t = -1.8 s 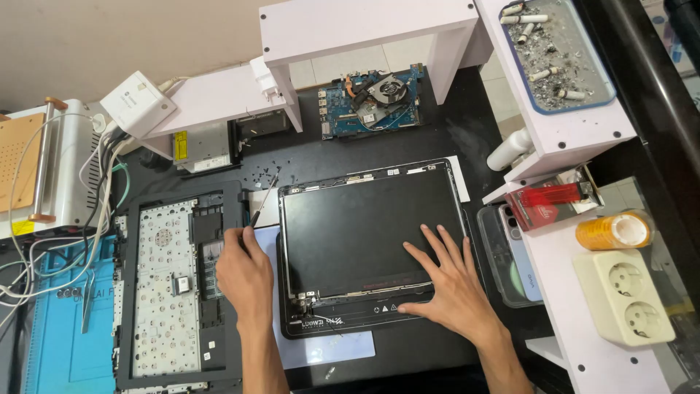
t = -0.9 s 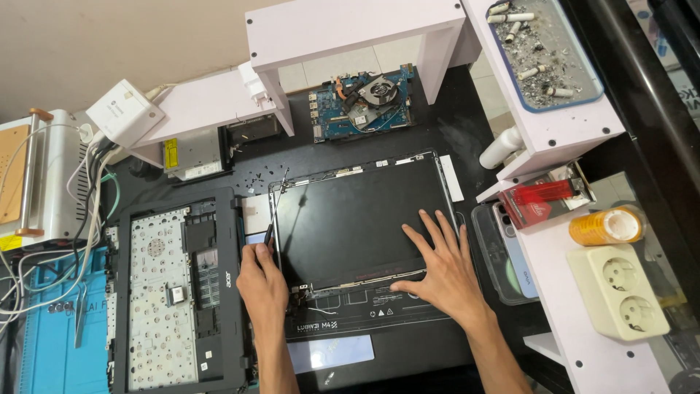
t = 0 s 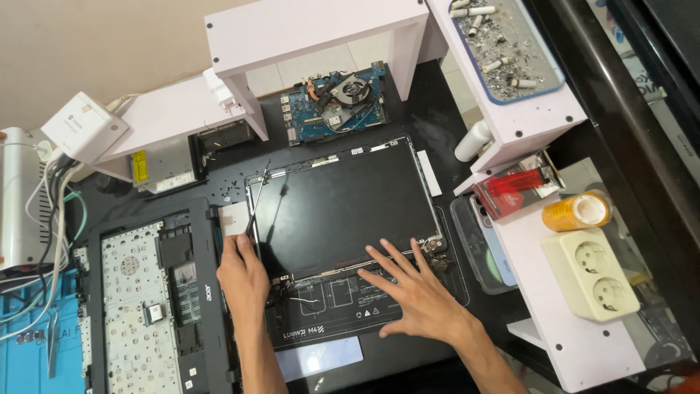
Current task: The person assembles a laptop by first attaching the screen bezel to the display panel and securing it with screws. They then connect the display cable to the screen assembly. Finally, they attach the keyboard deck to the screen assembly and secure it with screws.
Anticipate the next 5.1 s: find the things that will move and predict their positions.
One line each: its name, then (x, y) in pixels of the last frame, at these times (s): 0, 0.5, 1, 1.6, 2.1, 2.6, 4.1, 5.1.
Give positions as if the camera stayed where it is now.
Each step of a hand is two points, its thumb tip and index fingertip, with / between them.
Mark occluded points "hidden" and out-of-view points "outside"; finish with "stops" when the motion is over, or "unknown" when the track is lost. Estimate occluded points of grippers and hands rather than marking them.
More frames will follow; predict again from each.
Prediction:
black-handled screwdriver: (257, 205) (254, 204) (256, 201) (253, 199) (248, 195) (287, 203) (377, 233) (378, 231)
left hand: (241, 236)/(247, 241) (241, 233)/(248, 240) (242, 232)/(249, 238) (240, 232)/(248, 239) (238, 224)/(247, 227) (268, 218)/(269, 212) (346, 237)/(345, 234) (345, 236)/(345, 233)
right hand: (384, 342)/(357, 270) (383, 332)/(359, 279) (385, 329)/(360, 285) (436, 235)/(442, 212) (436, 233)/(439, 205) (433, 238)/(436, 207) (422, 235)/(423, 224) (425, 231)/(426, 221)

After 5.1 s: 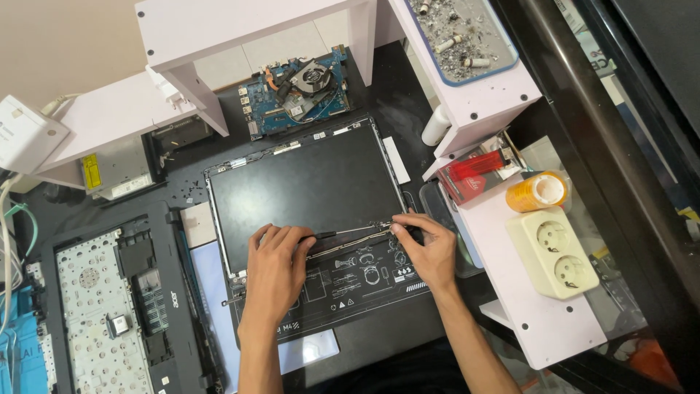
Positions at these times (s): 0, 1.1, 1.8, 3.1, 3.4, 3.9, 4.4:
left hand: (308, 240)/(309, 237) (326, 241)/(323, 237) (338, 236)/(333, 232) (386, 235)/(387, 223) (392, 230)/(388, 222) (382, 233)/(380, 222) (404, 231)/(403, 224)
right hand: (396, 227)/(396, 217) (399, 224)/(398, 213) (403, 223)/(401, 205) (415, 219)/(408, 204) (409, 223)/(410, 205) (403, 226)/(409, 209) (400, 230)/(411, 220)

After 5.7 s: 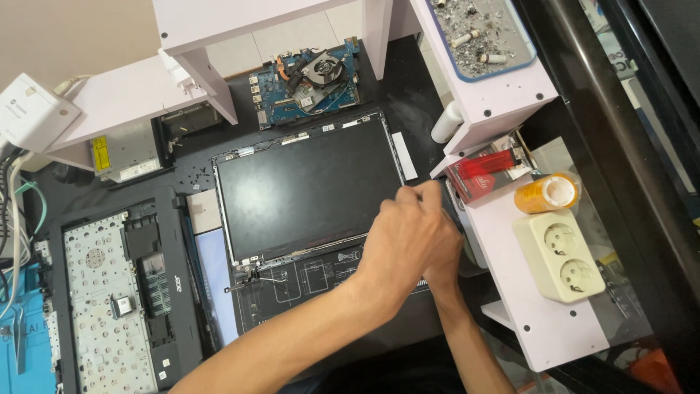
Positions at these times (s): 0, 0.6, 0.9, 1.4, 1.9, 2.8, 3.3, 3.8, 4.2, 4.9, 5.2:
black-handled screwdriver: hidden hidden hidden hidden hidden (329, 211) (198, 243) (203, 245) (210, 244) (205, 251) (212, 254)
left hand: (412, 224)/(411, 215) (424, 232)/(422, 226) (413, 224)/(410, 218) (419, 230)/(415, 224) (427, 233)/(421, 232) (297, 217)/(288, 223) (188, 271)/(213, 275) (191, 274)/(217, 278) (196, 272)/(220, 279) (193, 278)/(198, 284) (208, 274)/(207, 282)
right hand: (405, 228)/(417, 213) (409, 227)/(422, 210) (412, 225)/(420, 218) (413, 225)/(420, 215) (409, 227)/(420, 212) (420, 225)/(415, 210) (412, 225)/(414, 202) (414, 229)/(413, 202) stops

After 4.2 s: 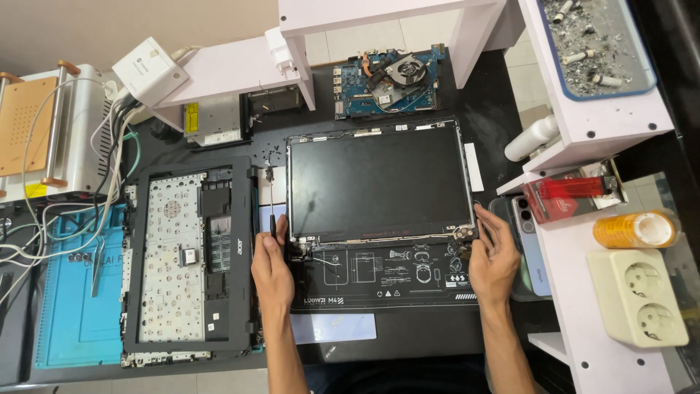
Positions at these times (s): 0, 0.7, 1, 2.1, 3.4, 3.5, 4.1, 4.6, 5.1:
black-handled screwdriver: (272, 213) (267, 219) (271, 224) (275, 218) (263, 229) stops
black Acer screen bezel: (190, 255) (190, 255) (190, 255) (190, 255) (190, 255) (190, 255) (190, 255) (182, 253) (168, 242)
left hand: (265, 235)/(283, 246) (261, 240)/(263, 247) (273, 239)/(269, 247) (281, 234)/(276, 241) (197, 318)/(168, 309) (197, 336)/(158, 333) (197, 359)/(167, 360) (200, 358)/(172, 355) (195, 361)/(166, 353)
right hand: (479, 238)/(481, 210) (480, 240)/(474, 215) (480, 241)/(474, 215) (479, 237)/(474, 215) (305, 190)/(295, 177) (266, 180)/(259, 169) (219, 176)/(217, 154) (196, 153)/(195, 150) (193, 139)/(187, 138)

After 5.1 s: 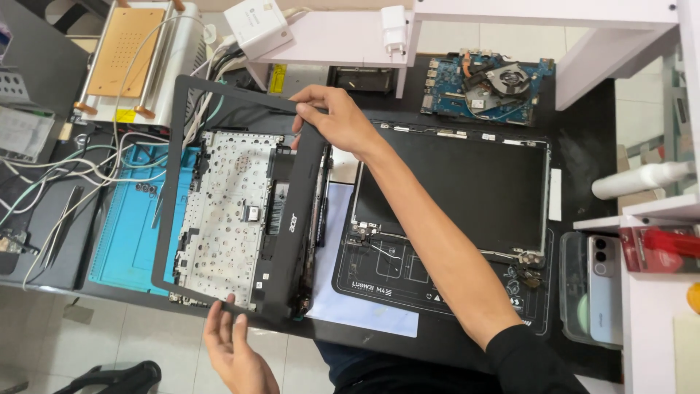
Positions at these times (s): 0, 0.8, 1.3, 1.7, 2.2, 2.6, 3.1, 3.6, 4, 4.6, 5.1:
black Acer screen bezel: (241, 199) (417, 186) (461, 173) (468, 173) (468, 173) (468, 176) (468, 182) stops
left hand: (243, 319)/(217, 303) (310, 211)/(301, 188) (359, 187)/(357, 164) (369, 185)/(370, 162) (372, 185)/(373, 161) (370, 186)/(373, 162) (379, 190)/(373, 167) (377, 193)/(373, 172) (377, 194)/(374, 175) (373, 192)/(375, 177) (374, 195)/(378, 181)
right hand: (298, 105)/(290, 103) (532, 218)/(535, 208) (566, 234)/(577, 216) (565, 236)/(575, 218) (563, 238)/(574, 219) (563, 240)/(574, 222) (561, 240)/(573, 222) (558, 240)/(568, 224) (556, 241)/(566, 224) (555, 241)/(568, 221) (394, 259)/(398, 236)

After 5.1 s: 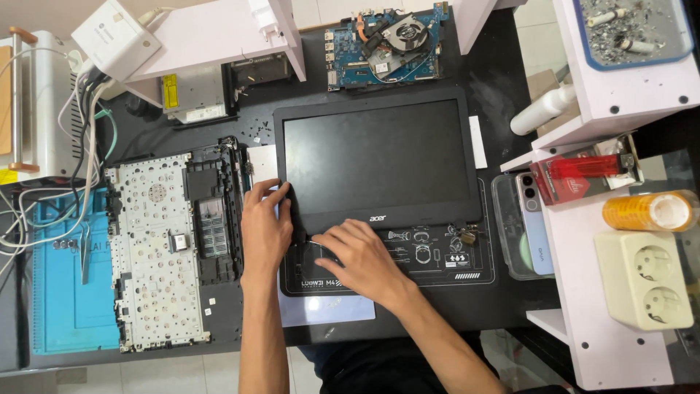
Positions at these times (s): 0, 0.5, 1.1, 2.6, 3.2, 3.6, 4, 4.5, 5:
left hand: (285, 200)/(287, 183) (284, 200)/(287, 185) (284, 200)/(286, 184) (287, 203)/(285, 185) (312, 177)/(292, 147) (321, 153)/(286, 114) (321, 160)/(286, 113) (282, 121)/(285, 116) (276, 117)/(278, 109)
right hand: (319, 262)/(316, 237) (318, 243)/(314, 237) (317, 244)/(311, 240) (325, 248)/(311, 241) (325, 249)/(314, 243) (327, 249)/(313, 243) (327, 250)/(314, 244) (424, 136)/(443, 111) (451, 96)/(465, 83)

